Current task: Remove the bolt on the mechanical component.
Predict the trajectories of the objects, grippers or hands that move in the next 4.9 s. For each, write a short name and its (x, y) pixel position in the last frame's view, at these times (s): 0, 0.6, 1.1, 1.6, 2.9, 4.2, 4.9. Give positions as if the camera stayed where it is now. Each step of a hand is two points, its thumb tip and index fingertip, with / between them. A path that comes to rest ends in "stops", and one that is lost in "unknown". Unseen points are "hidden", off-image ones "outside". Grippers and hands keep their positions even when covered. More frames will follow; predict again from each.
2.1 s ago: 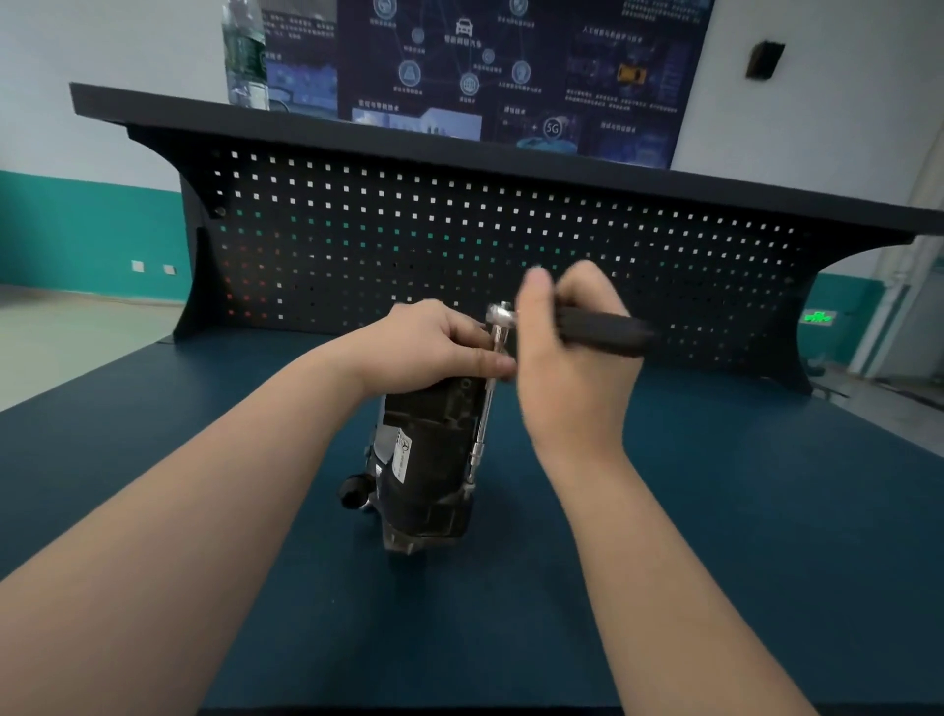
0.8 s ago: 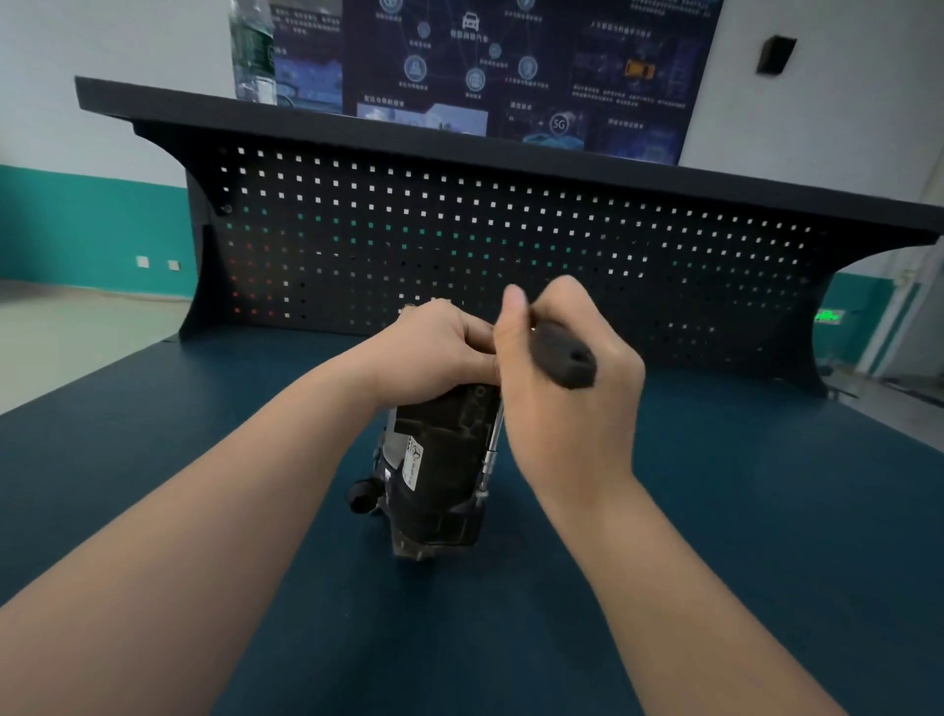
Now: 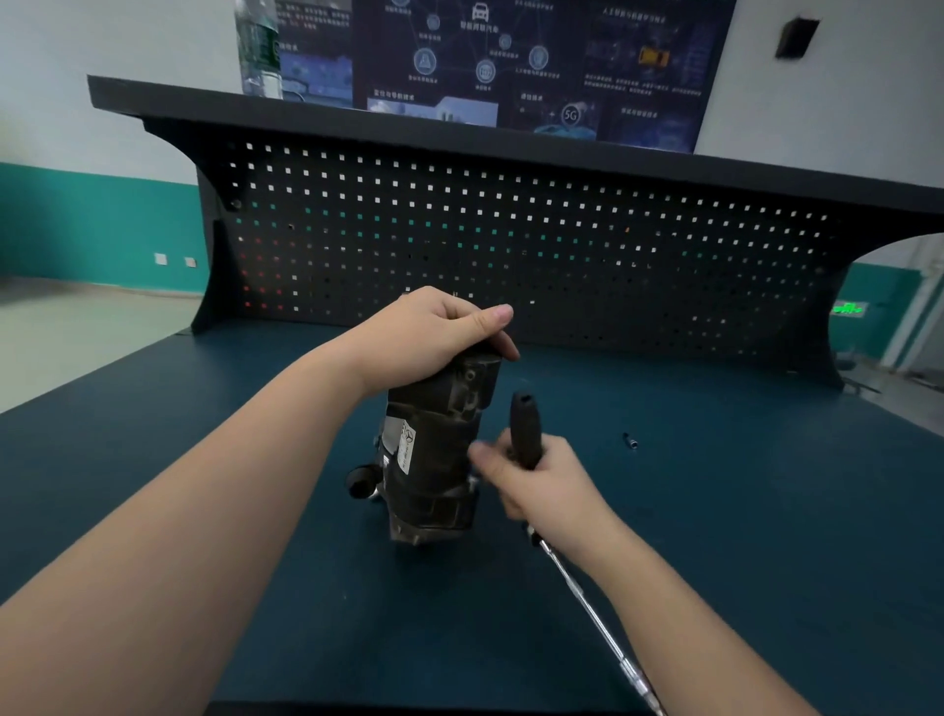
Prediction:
ratchet wrench with black handle: (527, 450) (528, 458) (617, 406) (592, 435) (585, 439) (563, 460) (559, 459)
chrome extension bar: (581, 599) (608, 604) (649, 529) (613, 514) (677, 509) (606, 445) (612, 441)
small socket bit: (643, 689) (662, 689) (678, 584) (589, 548) (698, 547) hidden (657, 456)
black plastic casing with label: (437, 443) (444, 449) (442, 457) (442, 446) (443, 439) (441, 437) (471, 405)
grey metal compressor body: (385, 465) (388, 469) (385, 471) (386, 462) (387, 458) (386, 456) (401, 432)
long silver bolt: (474, 481) (518, 440) (550, 411) (568, 452) (579, 465) hidden (588, 457)
left hand: (516, 306)/(519, 355) (515, 314)/(517, 354) (516, 343)/(520, 350) (512, 347)/(512, 349) (510, 344)/(513, 349) (501, 341)/(508, 351) (456, 268)/(458, 295)
right hand: (466, 444)/(497, 481) (456, 480)/(476, 483) (559, 388)/(566, 414) (572, 434)/(587, 435) (557, 452)/(564, 431) (623, 455)/(624, 459) (409, 421)/(492, 343)

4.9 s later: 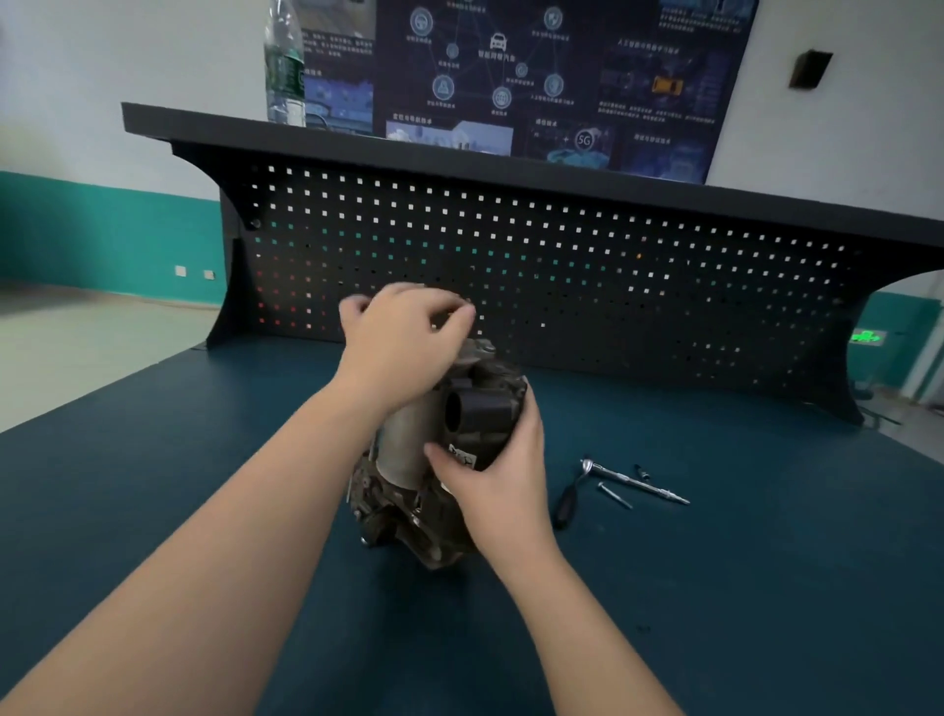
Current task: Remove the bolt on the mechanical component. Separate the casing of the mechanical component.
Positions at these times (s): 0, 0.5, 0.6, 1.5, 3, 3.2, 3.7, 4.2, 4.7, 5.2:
black plastic casing with label: (481, 443) (573, 358) (590, 376) (598, 402) (577, 409) stops
grey metal compressor body: (409, 462) (421, 453) (423, 453) (438, 447) (443, 445) (446, 438) (445, 436) (433, 442) (432, 451) (440, 456)
left hand: (469, 299)/(471, 324) (437, 324)/(458, 348) (435, 323)/(457, 344) (432, 323)/(438, 357) (429, 325)/(436, 350) (431, 323)/(437, 345) (447, 323)/(424, 294) (466, 435)/(429, 373) (444, 383)/(359, 314) (470, 350)/(465, 337)
right hand: (417, 451)/(503, 374) (555, 324)/(602, 318) (588, 334)/(607, 353) (590, 368)/(589, 384) (626, 434)/(633, 441) (620, 446)/(618, 447) (505, 386)/(511, 381) (425, 433)/(455, 384) (421, 424)/(431, 393) (635, 485)/(617, 476)

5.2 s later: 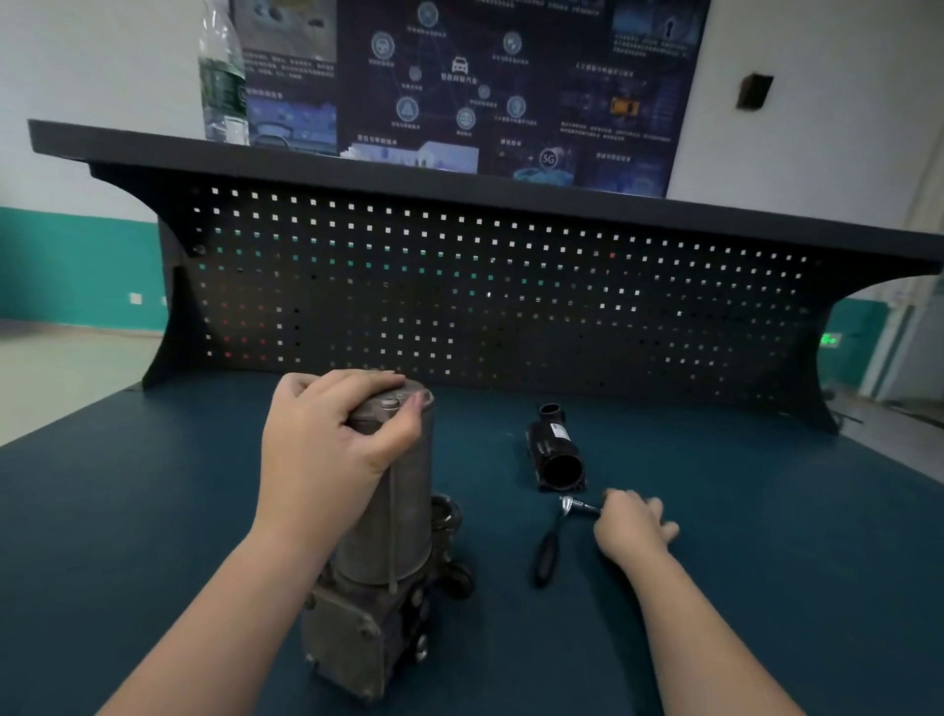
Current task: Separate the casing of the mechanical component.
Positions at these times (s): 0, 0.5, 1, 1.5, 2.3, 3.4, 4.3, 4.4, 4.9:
ratchet wrench with black handle: (552, 539) (538, 515) (514, 487) (714, 555) (679, 547) (612, 549) (716, 527) (675, 522) (637, 531)
chrome extension bar: (593, 511) (588, 464) (599, 452) (610, 489) (596, 478) (525, 489) (513, 421) (538, 415) (632, 484)
small socket bit: hidden hidden hidden (553, 509) (529, 479) hidden hidden hidden hidden
grey metal compressor body: (386, 534) (370, 538) (377, 541) (349, 515) (330, 541) (334, 532) stops
left hand: (419, 400)/(416, 381) (421, 428)/(423, 387) (447, 409)/(397, 338) (356, 460)/(244, 439) (319, 508)/(239, 572) (492, 486)/(483, 494) (488, 419)/(488, 437) (511, 422)/(522, 429) (585, 518)/(593, 556)
right hand: (619, 523)/(600, 512) (599, 466)/(587, 460) (574, 455)/(577, 458) (618, 437)/(589, 464) (590, 438)/(580, 464) (645, 451)/(628, 512) (720, 440)/(699, 469) (704, 423)/(636, 450) (623, 464)/(615, 479)

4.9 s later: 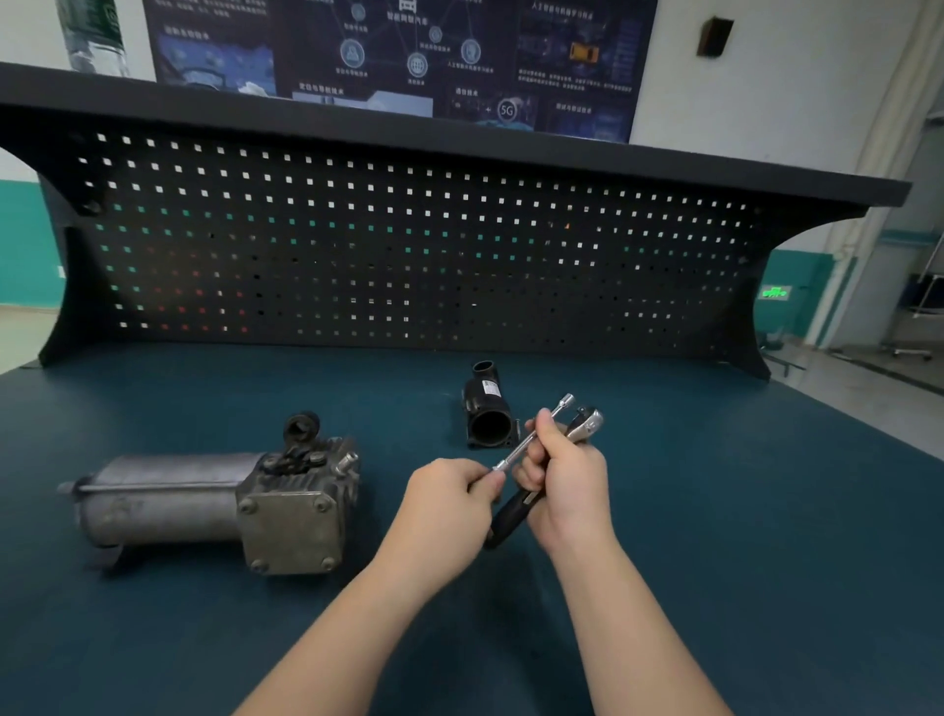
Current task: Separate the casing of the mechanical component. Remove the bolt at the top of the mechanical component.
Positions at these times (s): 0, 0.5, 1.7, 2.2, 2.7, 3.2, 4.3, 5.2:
ratchet wrench with black handle: (537, 481) (606, 450) (521, 519) (526, 529) (516, 532) (413, 532) (451, 529) (417, 537)
chrome extension bar: (533, 434) (597, 419) hidden hidden hidden (523, 473) stops
small socket bit: hidden (474, 494) (462, 452) (463, 465) (460, 457) (356, 448) (442, 450) (346, 424)
grey metal compressor body: (224, 502) (224, 502) (224, 502) (224, 502) (224, 502) (204, 507) (326, 489) (314, 540)
left hand: (492, 472)/(495, 509) (466, 490)/(464, 533) (454, 461)/(471, 442) (459, 470)/(477, 458) (455, 465)/(469, 442) (68, 458)/(1, 460) (337, 503)/(274, 399) (322, 424)/(318, 366)
right hand: (534, 415)/(524, 431) (598, 408)/(591, 414) (489, 441)/(467, 482) (488, 458)/(484, 496) (483, 447)/(466, 491) (301, 479)/(373, 474) (415, 466)/(419, 479) (361, 413)/(341, 439)

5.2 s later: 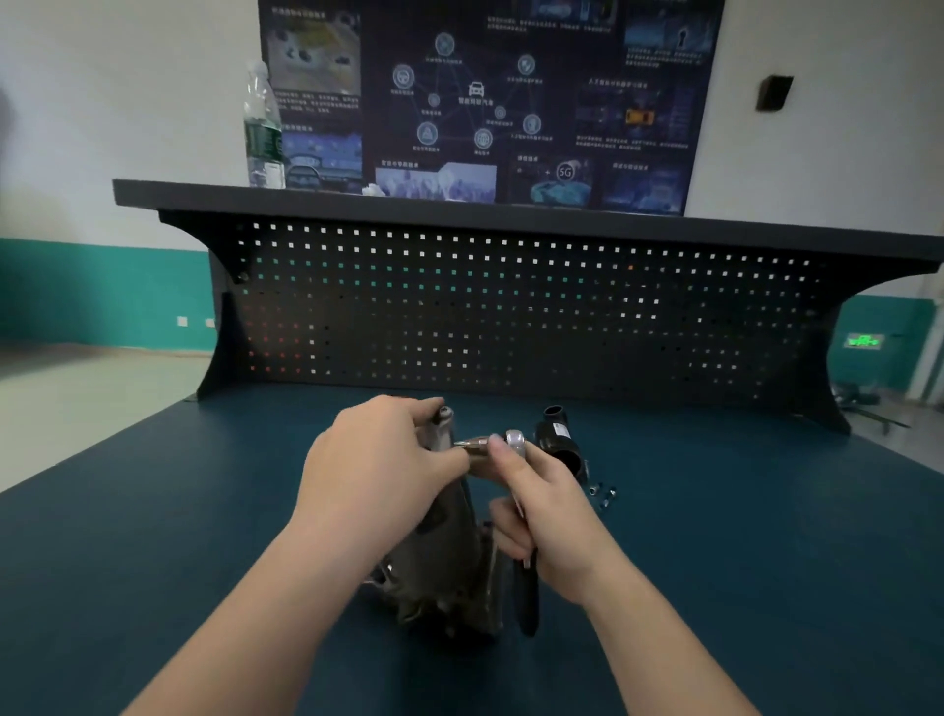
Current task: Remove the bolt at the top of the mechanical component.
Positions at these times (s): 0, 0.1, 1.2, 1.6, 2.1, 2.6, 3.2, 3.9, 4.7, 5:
ratchet wrench with black handle: (524, 531) (529, 527) (520, 353) (503, 353) (512, 351) (574, 336) (582, 345) (537, 398) (562, 337) (576, 372)
small socket bit: (472, 446) (488, 427) (491, 377) (497, 379) (486, 377) (486, 374) (487, 373) (493, 372) (500, 371) (502, 373)
grey metal compressor body: (440, 534) (432, 539) (441, 533) (444, 533) (436, 531) (438, 526) (440, 529) (446, 522) (462, 513) (462, 516)
left hand: (460, 444)/(453, 403) (473, 440)/(473, 406) (503, 430)/(492, 393) (507, 424)/(494, 394) (516, 407)/(483, 427) (509, 378)/(507, 386) (508, 377)/(505, 381) (507, 401)/(511, 404) (519, 374)/(522, 376) (520, 386)/(526, 386)
right hand: (488, 437)/(464, 458) (523, 406)/(467, 447) (473, 312)/(541, 345) (521, 335)/(494, 325) (452, 317)/(509, 366) (551, 345)/(581, 361) (603, 310)/(609, 335) (515, 356)/(520, 386) (560, 316)/(553, 333) (546, 339)/(541, 363)

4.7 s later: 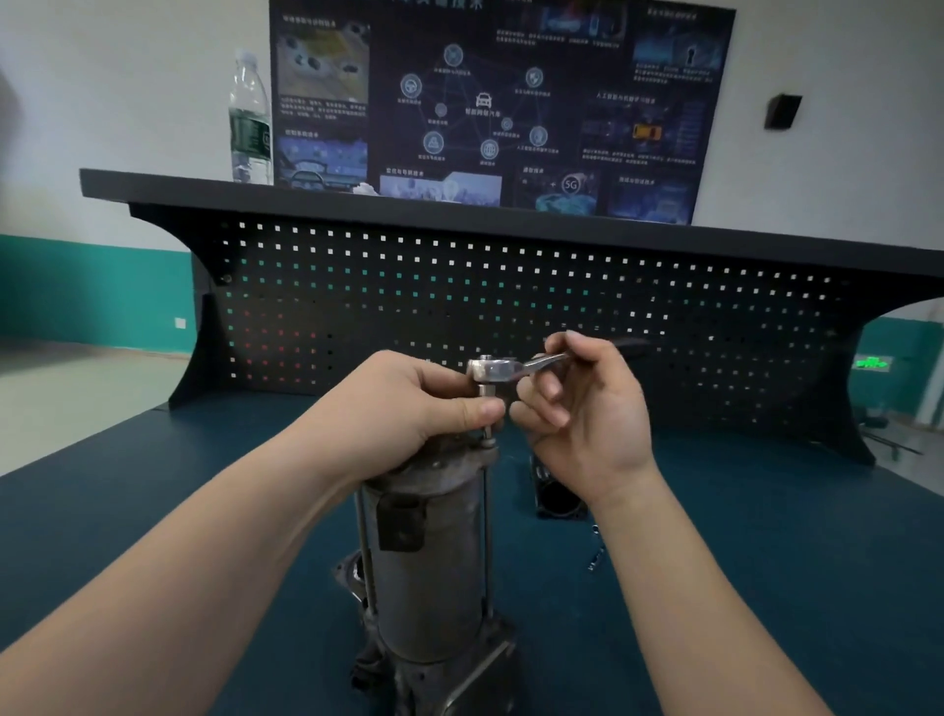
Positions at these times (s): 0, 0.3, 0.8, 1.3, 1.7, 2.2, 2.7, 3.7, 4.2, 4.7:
ratchet wrench with black handle: (565, 357) (583, 408) (575, 365) (574, 363) (590, 360) (582, 363) (581, 365) (628, 381) (604, 404) (584, 420)
left hand: (508, 405)/(514, 405) (509, 421)/(518, 420) (507, 403)/(515, 418) (518, 411)/(519, 415) (507, 416)/(518, 420) (512, 409)/(525, 407) (523, 406)/(529, 405) stops
right hand: (564, 332)/(554, 352) (545, 363)/(537, 394) (567, 347)/(563, 367) (566, 346)/(563, 363) (572, 347)/(573, 367) (569, 350)/(570, 363) (568, 351)/(565, 368) (586, 345)/(568, 385) (558, 356)/(543, 399) (541, 364)/(534, 403)

